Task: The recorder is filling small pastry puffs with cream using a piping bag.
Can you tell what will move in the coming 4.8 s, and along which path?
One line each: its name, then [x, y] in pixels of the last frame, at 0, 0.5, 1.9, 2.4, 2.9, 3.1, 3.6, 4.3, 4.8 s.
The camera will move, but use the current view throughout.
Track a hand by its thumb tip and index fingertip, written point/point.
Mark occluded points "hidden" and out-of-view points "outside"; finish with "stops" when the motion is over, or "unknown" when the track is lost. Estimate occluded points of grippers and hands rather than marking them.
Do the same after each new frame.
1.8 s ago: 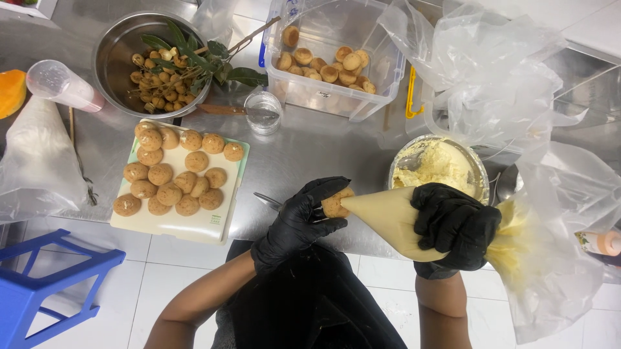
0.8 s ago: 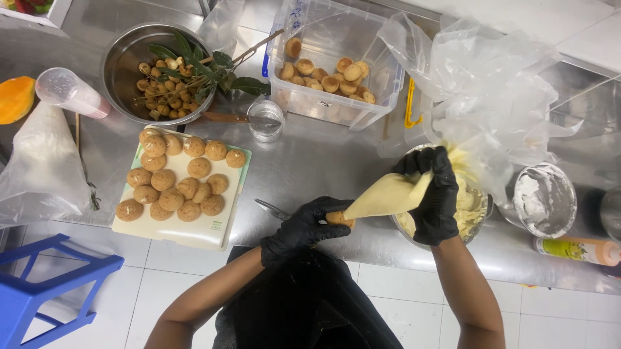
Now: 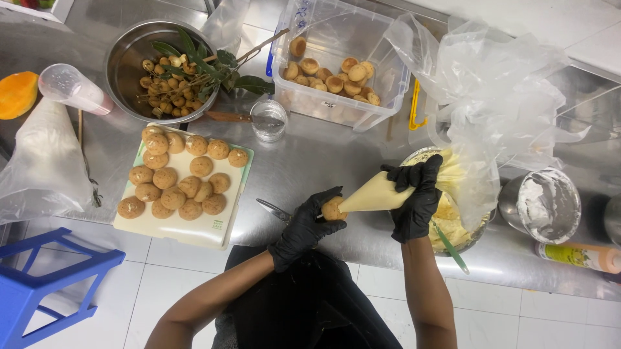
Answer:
piping bag of yellow cream: [393, 190] [391, 190] [418, 191] [427, 202] [464, 269] [454, 251] [473, 249] [495, 256] [430, 232]
round pastry puff: [334, 209] [333, 201] [342, 206] [328, 194] [187, 162] [180, 161] stops
round pastry puff: [201, 166] [201, 166] [201, 166] [201, 166] [201, 166] [201, 166] [201, 166] [199, 168] [281, 192]
left hand: [344, 227]/[340, 191] [344, 220]/[340, 181] [341, 230]/[347, 186] [330, 216]/[332, 177] [204, 170]/[183, 148] [191, 171]/[174, 150] [190, 171]/[175, 148] [214, 171]/[195, 179] [293, 206]/[279, 173]
right hand: [436, 160]/[416, 182] [445, 164]/[425, 179] [467, 169]/[458, 191] [478, 183]/[467, 205] [479, 252]/[464, 240] [511, 258]/[488, 257] [490, 248]/[493, 246] [551, 273]/[541, 247] [513, 224]/[471, 219]

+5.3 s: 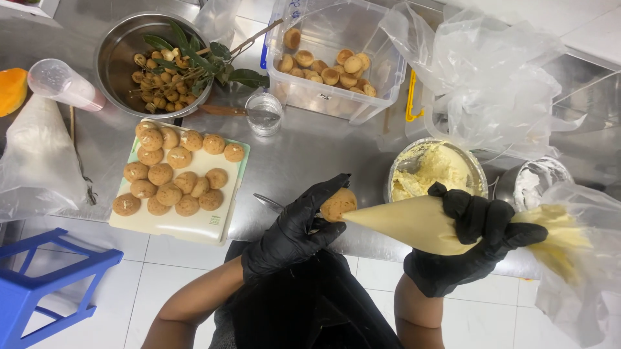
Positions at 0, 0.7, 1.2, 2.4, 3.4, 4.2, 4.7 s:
piping bag of yellow cream: [432, 224] [416, 231] [402, 223] [396, 215] [394, 189] [404, 184] [409, 177]
round pastry puff: [339, 206] [339, 210] [339, 209] [334, 203] [336, 197] [342, 194] [324, 193]
left hand: [342, 230]/[344, 176] [350, 231]/[347, 189] [348, 230]/[345, 185] [343, 223]/[340, 178] [347, 216]/[342, 176] [344, 212]/[344, 171] [329, 215]/[333, 175]
right hand: [543, 231]/[484, 246] [539, 260]/[458, 260] [471, 218]/[445, 244] [427, 213]/[415, 229] [465, 192]/[429, 189] [485, 169]/[449, 185] [469, 159]/[449, 168]

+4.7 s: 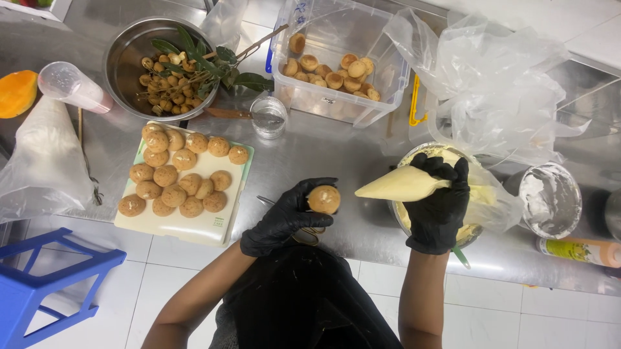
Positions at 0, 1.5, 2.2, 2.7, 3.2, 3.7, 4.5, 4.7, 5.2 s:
piping bag of yellow cream: [409, 184] [436, 216] [393, 218] [392, 240] [387, 238] [387, 232] [393, 231] [403, 227] [399, 208]
round pastry puff: [324, 200] [206, 165] stops
round pastry puff: [221, 179] [227, 179] [327, 214] [335, 227] [335, 227] [332, 226] [336, 223] [339, 220] [353, 233]
left hand: [330, 221]/[334, 181] [239, 188]/[216, 174] [338, 235]/[332, 197] [341, 250]/[347, 207] [342, 250]/[350, 207] [339, 249]/[347, 207] [341, 250]/[349, 190] [341, 248]/[346, 183] [348, 258]/[354, 180]
right hand: [470, 168]/[449, 176] [483, 203]/[469, 199] [487, 227]/[431, 232] [479, 268]/[412, 265] [450, 240]/[408, 255] [422, 225]/[408, 239] [439, 227]/[426, 246] [478, 213]/[446, 242] [470, 178]/[443, 209]

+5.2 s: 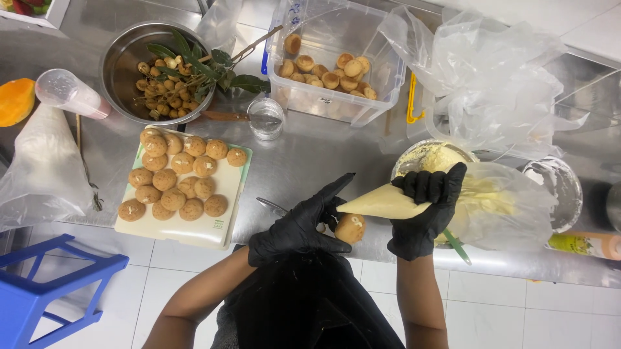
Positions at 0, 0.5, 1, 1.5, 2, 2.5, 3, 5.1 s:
piping bag of yellow cream: [396, 202] [421, 203] [437, 249] [475, 217] [483, 223] [442, 210] [413, 214] [374, 238]
round pastry puff: [349, 228] [326, 207] [238, 178] [226, 173] stops
round pastry puff: [215, 206] [215, 206] hidden hidden hidden [218, 202] [272, 193] [325, 223]
left hand: [345, 254]/[349, 175] [323, 227]/[336, 186] [244, 185]/[237, 162] [228, 185]/[223, 159] [215, 217]/[212, 193] [218, 216]/[213, 191] [285, 210]/[275, 173] [338, 241]/[346, 188]
right hand: [466, 169]/[440, 201] [480, 176]/[460, 207] [476, 214]/[462, 209] [527, 215]/[498, 211] [525, 216]/[523, 192] [487, 200]/[463, 187] [473, 189]/[447, 210] [381, 212]/[397, 210]

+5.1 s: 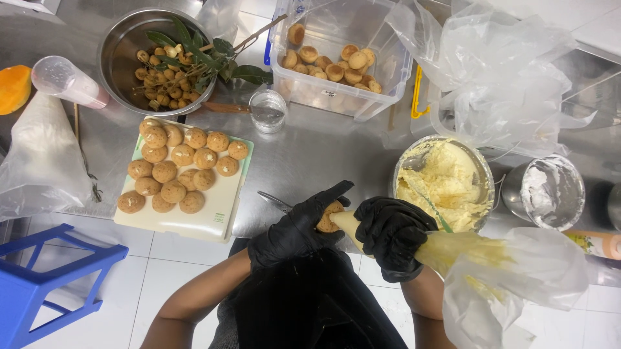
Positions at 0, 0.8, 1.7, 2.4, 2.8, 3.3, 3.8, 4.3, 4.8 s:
piping bag of yellow cream: [378, 234] [376, 226] [378, 218] [382, 204] [379, 210] [378, 211] [380, 209] [397, 202] [394, 207]
round pastry puff: [330, 217] [332, 214] [331, 215] [332, 213] [333, 212] [332, 212] [331, 210] [336, 212] [260, 192]
left hand: [342, 235]/[350, 182] [345, 233]/[351, 180] [340, 234]/[346, 177] [329, 222]/[345, 197] [330, 223]/[345, 192] [330, 224]/[345, 192] [329, 222]/[346, 190] [326, 224]/[348, 195] [272, 204]/[265, 175]
right hand: [386, 207]/[402, 206] [406, 213]/[412, 215] [401, 208]/[394, 217] [426, 176]/[401, 202] [426, 185]/[396, 213] [417, 191]/[394, 218] [421, 190]/[395, 215] [468, 176]/[438, 208] [446, 173]/[430, 205]

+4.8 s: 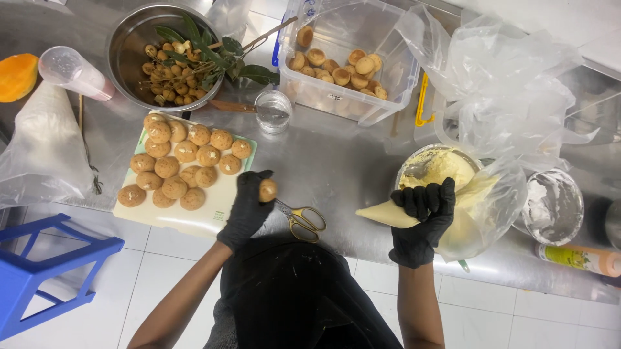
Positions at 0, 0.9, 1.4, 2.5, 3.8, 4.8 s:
piping bag of yellow cream: [400, 213] [435, 214] [387, 215] [383, 226] [392, 217] [388, 206]
round pastry puff: [267, 190] [221, 190] stops
round pastry puff: [206, 176] [203, 178] [274, 188] [338, 223] [355, 210] [354, 203]
left hand: [277, 203]/[272, 174] [202, 191]/[204, 166] [278, 208]/[279, 166] [341, 247]/[356, 196] [360, 234]/[371, 184] [360, 224]/[364, 176]
right hand: [454, 182]/[436, 213] [487, 200]/[472, 194] [453, 180]/[424, 212] [443, 222]/[401, 246] [427, 213]/[403, 226] [442, 196]/[407, 209]

